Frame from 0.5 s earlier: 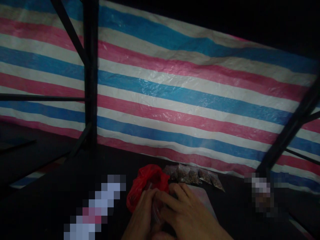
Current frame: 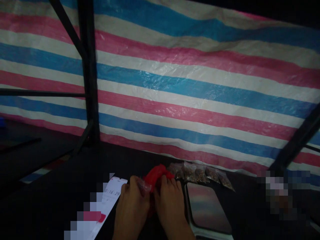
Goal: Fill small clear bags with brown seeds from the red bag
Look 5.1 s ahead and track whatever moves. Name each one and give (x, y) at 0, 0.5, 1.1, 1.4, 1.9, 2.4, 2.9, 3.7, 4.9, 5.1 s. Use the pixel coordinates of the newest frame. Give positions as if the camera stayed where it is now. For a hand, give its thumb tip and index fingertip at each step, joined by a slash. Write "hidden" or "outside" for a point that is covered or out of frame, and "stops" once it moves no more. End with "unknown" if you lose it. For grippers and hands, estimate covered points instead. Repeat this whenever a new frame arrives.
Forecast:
red plastic bag: (157, 181) (154, 180) (164, 184) (166, 181) (163, 182) (162, 177) (162, 177) (162, 177) (159, 181) (160, 179)
small clear zip bag: (143, 187) (133, 182) (138, 190) (148, 196) (136, 194) (146, 202) (147, 205) (142, 198) (140, 195) (140, 193)
small clear scoop cup: hidden hidden hidden hidden (163, 190) (158, 192) (150, 199) (159, 181) (162, 190) (163, 189)
left hand: (144, 185)/(142, 183) (144, 179)/(138, 180) (150, 180)/(144, 185) (160, 187)/(151, 190) (154, 189)/(146, 187) (151, 196)/(151, 192) (156, 198)/(155, 190) (155, 188)/(152, 188) (150, 188)/(149, 186) (150, 189)/(148, 185)
right hand: (158, 186)/(158, 182) (166, 191)/(153, 183) (182, 201)/(166, 187) (175, 200)/(161, 186) (169, 201)/(161, 187) (164, 202)/(153, 187) (160, 202)/(140, 197) (162, 186)/(154, 173) (169, 199)/(158, 189) (167, 195)/(159, 185)

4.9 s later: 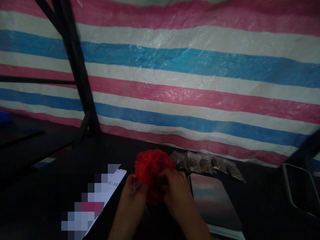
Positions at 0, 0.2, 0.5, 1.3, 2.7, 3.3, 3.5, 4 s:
red plastic bag: (154, 173) (155, 172) (157, 171) (157, 171) (162, 176) (163, 181) (163, 182) (161, 178)
small clear zip bag: (136, 187) (136, 185) (142, 187) (137, 187) (136, 191) (141, 201) (142, 203) (140, 195)
small clear scoop cup: (162, 181) (162, 180) (156, 178) (164, 167) (161, 196) (185, 187) (187, 185) (173, 173)
left hand: (147, 180)/(147, 177) (148, 180)/(145, 176) (150, 179)/(151, 178) (147, 177)/(142, 179) (146, 181)/(142, 183) (149, 197)/(146, 193) (151, 199)/(146, 194) (150, 188)/(146, 190)
right hand: (170, 190)/(158, 180) (167, 186)/(159, 176) (161, 187)/(153, 175) (168, 172)/(155, 165) (171, 206)/(157, 197) (185, 185)/(175, 187) (189, 190)/(178, 187) (176, 178)/(167, 171)

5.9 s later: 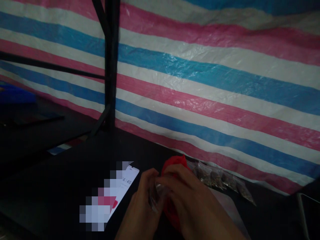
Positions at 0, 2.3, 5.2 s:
red plastic bag: (174, 183) (177, 195) (181, 202)
small clear zip bag: (155, 198) (147, 195) (154, 205)
small clear scoop cup: (162, 189) (181, 193) hidden
left hand: (164, 185)/(158, 174) (159, 185)/(155, 188) (165, 202)/(164, 195)
right hand: (176, 201)/(149, 186) (188, 205)/(178, 194) (183, 239)/(172, 209)

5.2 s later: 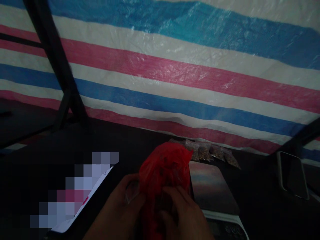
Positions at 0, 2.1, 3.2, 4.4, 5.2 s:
red plastic bag: (163, 183) (155, 182) (155, 181) (149, 166) (150, 173)
small clear zip bag: (131, 192) (124, 193) (127, 198) (130, 192) (118, 191)
small clear scoop cup: hidden (161, 191) (160, 190) (147, 171) (155, 169)
left hand: (144, 187)/(146, 179) (142, 182)/(144, 177) (141, 186)/(146, 187) (146, 180)/(137, 156) (132, 174)/(124, 165)
right hand: (169, 216)/(158, 190) (169, 201)/(164, 182) (168, 200)/(161, 184) (165, 183)/(138, 166) (191, 178)/(169, 180)

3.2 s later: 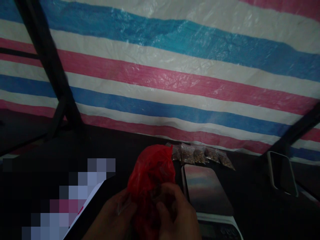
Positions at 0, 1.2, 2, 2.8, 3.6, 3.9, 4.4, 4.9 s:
red plastic bag: (151, 187) (145, 172) (148, 178) (150, 187) stops
small clear zip bag: (123, 205) (119, 202) (109, 201) (157, 202) (146, 193) (141, 195) (146, 194) (143, 194)
small clear scoop cup: (157, 195) (143, 177) (151, 175) hidden hidden hidden hidden hidden
left hand: (137, 192)/(143, 193) (142, 186)/(134, 162) (129, 180)/(121, 172) unknown
right hand: (164, 205)/(158, 189) (161, 187)/(134, 172) (185, 181)/(165, 185) (171, 197)/(163, 196) (155, 184)/(147, 183) (151, 185)/(145, 185) stops

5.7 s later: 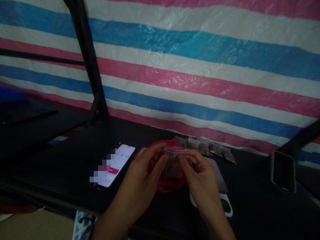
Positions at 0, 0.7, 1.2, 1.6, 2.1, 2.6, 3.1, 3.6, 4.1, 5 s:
red plastic bag: (165, 167) (165, 167) (165, 167) (159, 165) (168, 157) (174, 157) (166, 159) (170, 166) (167, 153) (161, 155)
small clear zip bag: (174, 163) (215, 166) (217, 165) (223, 166) (223, 166) (223, 166) (223, 166) (223, 166) (222, 165) (200, 143)
left hand: (166, 154)/(168, 146) (169, 152)/(169, 146) (160, 152)/(163, 151) (147, 156)/(138, 149) (140, 156)/(147, 149) (144, 154)/(149, 144) (140, 152)/(146, 145) (154, 172)/(162, 157) (163, 170)/(173, 165) unknown
right hand: (177, 155)/(175, 153) (215, 151)/(212, 154) (220, 155)/(214, 158) (205, 159)/(203, 153) (202, 154)/(194, 149) (205, 159)/(190, 144) (195, 164)/(181, 149) (229, 155)/(222, 153) (212, 156)/(208, 155) (188, 143)/(182, 140)

